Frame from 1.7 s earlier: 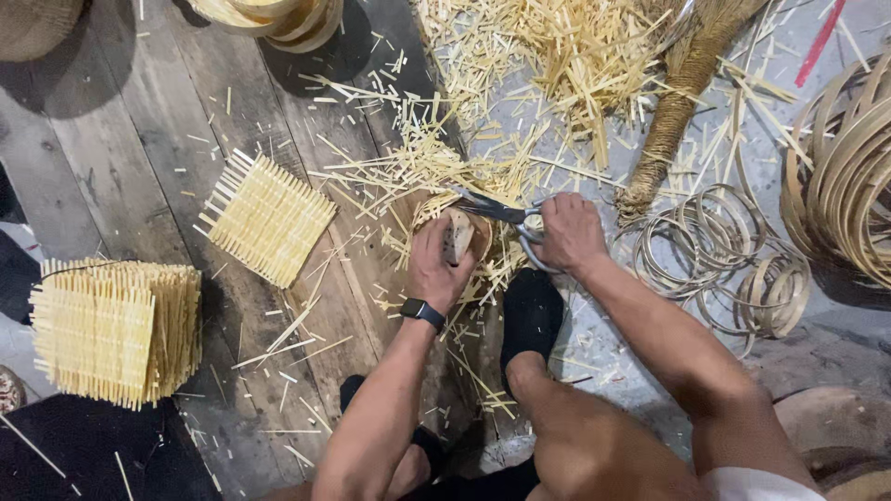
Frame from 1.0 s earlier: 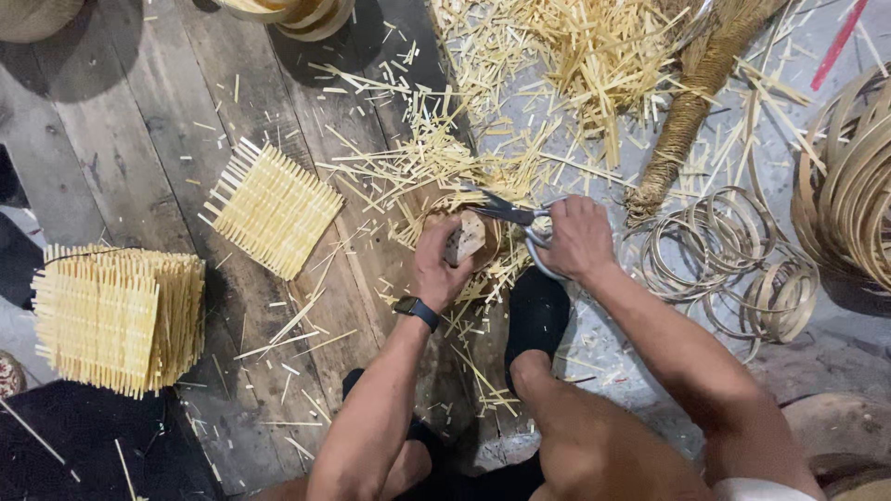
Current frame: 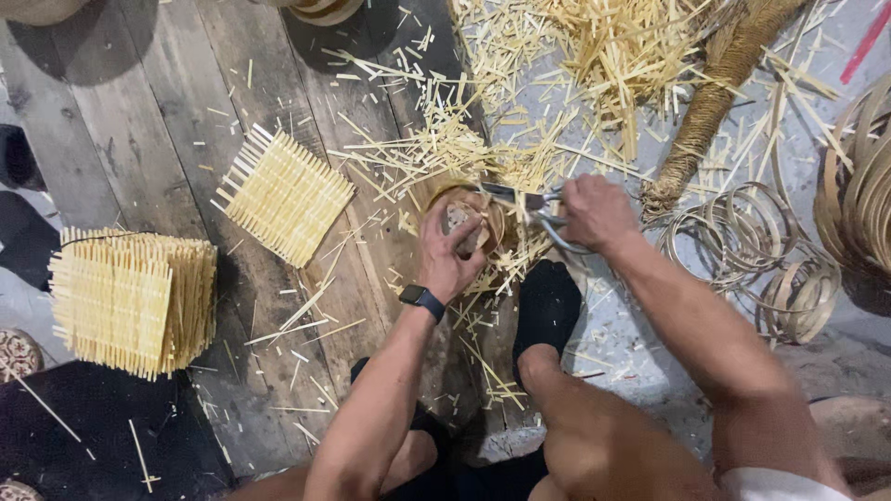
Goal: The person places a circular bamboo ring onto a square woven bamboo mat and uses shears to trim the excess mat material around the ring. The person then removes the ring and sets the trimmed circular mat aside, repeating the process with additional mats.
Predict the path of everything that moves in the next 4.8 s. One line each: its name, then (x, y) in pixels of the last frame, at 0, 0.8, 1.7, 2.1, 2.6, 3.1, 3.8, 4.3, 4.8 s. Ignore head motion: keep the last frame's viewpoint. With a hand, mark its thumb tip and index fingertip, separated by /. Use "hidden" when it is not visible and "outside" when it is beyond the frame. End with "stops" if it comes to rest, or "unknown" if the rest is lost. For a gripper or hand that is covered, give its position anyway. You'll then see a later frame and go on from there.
large metal shears: (537, 205) (530, 202) (532, 204) (532, 203) (530, 208) (586, 177) stops
round wooden mold with block handle: (464, 224) (470, 219) (466, 223) (466, 223) (467, 227) (463, 237) (474, 244) (464, 228) (490, 236)
round woven bamboo mat with rim: (461, 217) (467, 212) (463, 218) (463, 222) (462, 223) (462, 231) (473, 247) (463, 229) (472, 229)
left hand: (483, 247)/(478, 216) (471, 242)/(457, 197) (487, 243)/(477, 204) (479, 250)/(484, 214) (476, 257)/(489, 235) (436, 214)/(425, 207) (442, 214)/(443, 216) (438, 249)/(447, 247) (464, 234)/(457, 212)
right hand: (558, 212)/(574, 194) (547, 219)/(575, 199) (562, 216)/(575, 200) (546, 219)/(572, 198) (544, 224)/(569, 202) (580, 211)/(618, 186) (503, 226)/(504, 232) (493, 240)/(497, 253) (477, 249)/(493, 229)

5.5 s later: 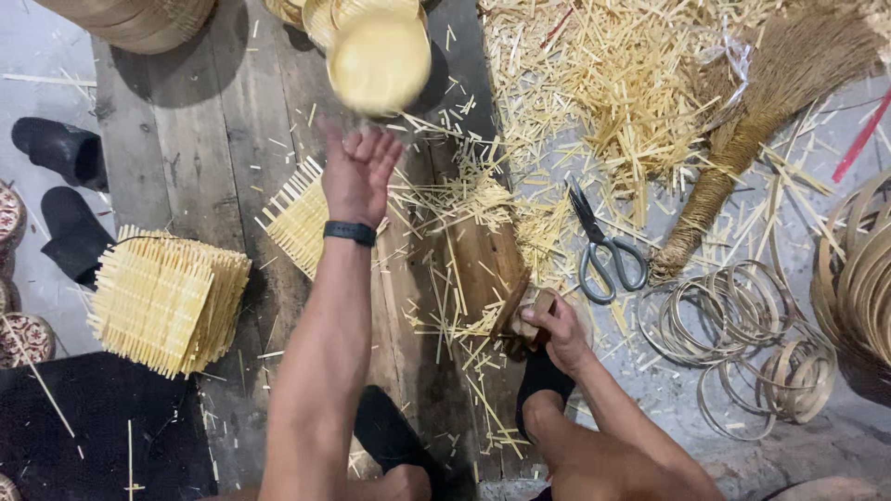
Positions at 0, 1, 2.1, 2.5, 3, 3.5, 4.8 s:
round wooden mold with block handle: (523, 315) (475, 278) hidden hidden hidden hidden hidden
round woven bamboo mat with rim: (379, 61) (361, 12) stops
square woven bamboo mat: (303, 223) (320, 217) (476, 272) (476, 262) stops
thin bamboo ring: hidden hidden hidden (734, 306) (628, 315) (516, 347) (443, 314)
left hand: (324, 135)/(364, 131) (340, 262)/(329, 243) (440, 279)/(433, 270) (410, 271)/(393, 258) (470, 243)/(479, 239) (463, 273)/(490, 287) (403, 259)/(393, 286)
right hand: (529, 314)/(529, 302) (515, 293)/(507, 299) (512, 273)/(523, 269) (715, 271)/(729, 268) (643, 295)/(641, 288) (492, 313)/(495, 293) (475, 255)/(507, 283)

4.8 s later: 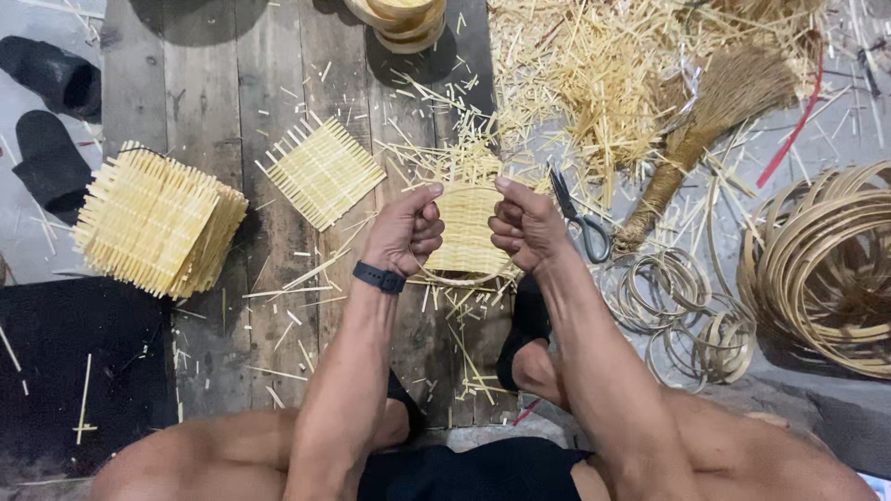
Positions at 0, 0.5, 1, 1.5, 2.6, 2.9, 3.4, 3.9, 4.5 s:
square woven bamboo mat: (466, 230) (466, 230) (466, 230) (466, 230) (466, 230) (467, 225) (483, 229) (488, 231) (464, 239)
thin bamboo ring: (466, 237) (467, 229) (466, 228) (468, 219) (468, 232) (467, 232) (482, 233) (487, 232) (463, 239)
left hand: (433, 187)/(421, 211) (426, 187)/(430, 206) (432, 220)/(427, 215) (431, 220)/(423, 213) (432, 228)/(426, 225) (442, 218)/(437, 210) (483, 198)/(480, 195) (486, 190)/(481, 189) (474, 211)/(460, 195)
right hand: (502, 180)/(525, 209) (515, 181)/(516, 211) (502, 226)/(506, 222) (501, 213)/(507, 209) (504, 225)/(508, 223) (495, 226)/(506, 231) (470, 266)/(472, 281) (504, 205)/(510, 214) (556, 184)/(564, 187)

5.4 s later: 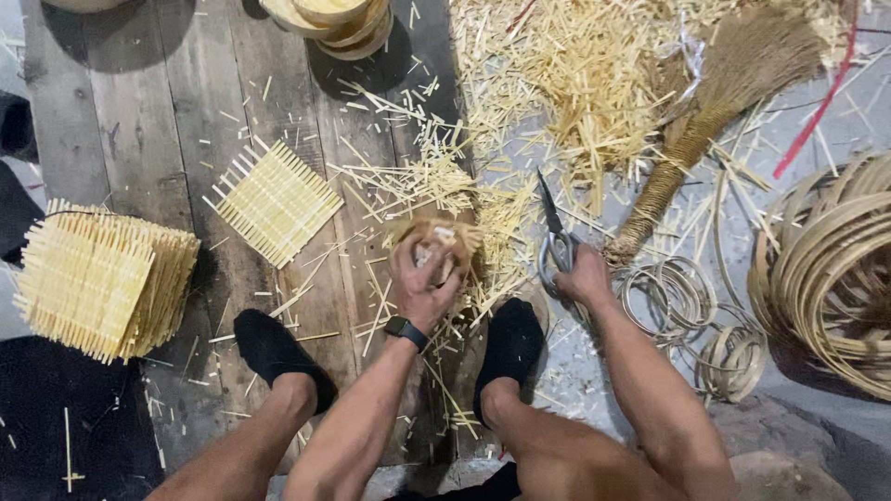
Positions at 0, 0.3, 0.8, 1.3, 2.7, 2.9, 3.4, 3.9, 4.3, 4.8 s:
large metal shears: (557, 237) (559, 259) (528, 255) (531, 251) (553, 257) (541, 261) (534, 262) (549, 279) (541, 264) (530, 255)
round wooden mold with block handle: (434, 255) (449, 249) (455, 253) (458, 255) (462, 257) (464, 258) (460, 258) (462, 261) stops
square woven bamboo mat: (434, 248) (449, 242) (454, 243) (457, 250) (456, 250) (456, 250) (453, 251) (456, 255) stops
thin bamboo ring: (434, 250) (449, 245) (454, 248) (457, 253) (456, 254) stops
left hand: (453, 272)/(447, 249) (457, 276)/(462, 250) (471, 272)/(445, 238) (465, 279)/(454, 239) (484, 262)/(458, 237) (481, 267)/(462, 238) (483, 266)/(458, 238) (483, 272)/(464, 243) (481, 288)/(479, 258) (479, 287)/(448, 245)
right hand: (559, 276)/(575, 259) (556, 292)/(570, 280) (537, 273)/(557, 254) (552, 262)/(562, 248) (565, 275)/(586, 257) (548, 280)/(577, 260) (542, 280)/(568, 262) (552, 295)/(581, 282) (555, 277)/(570, 265) (543, 275)/(563, 255)

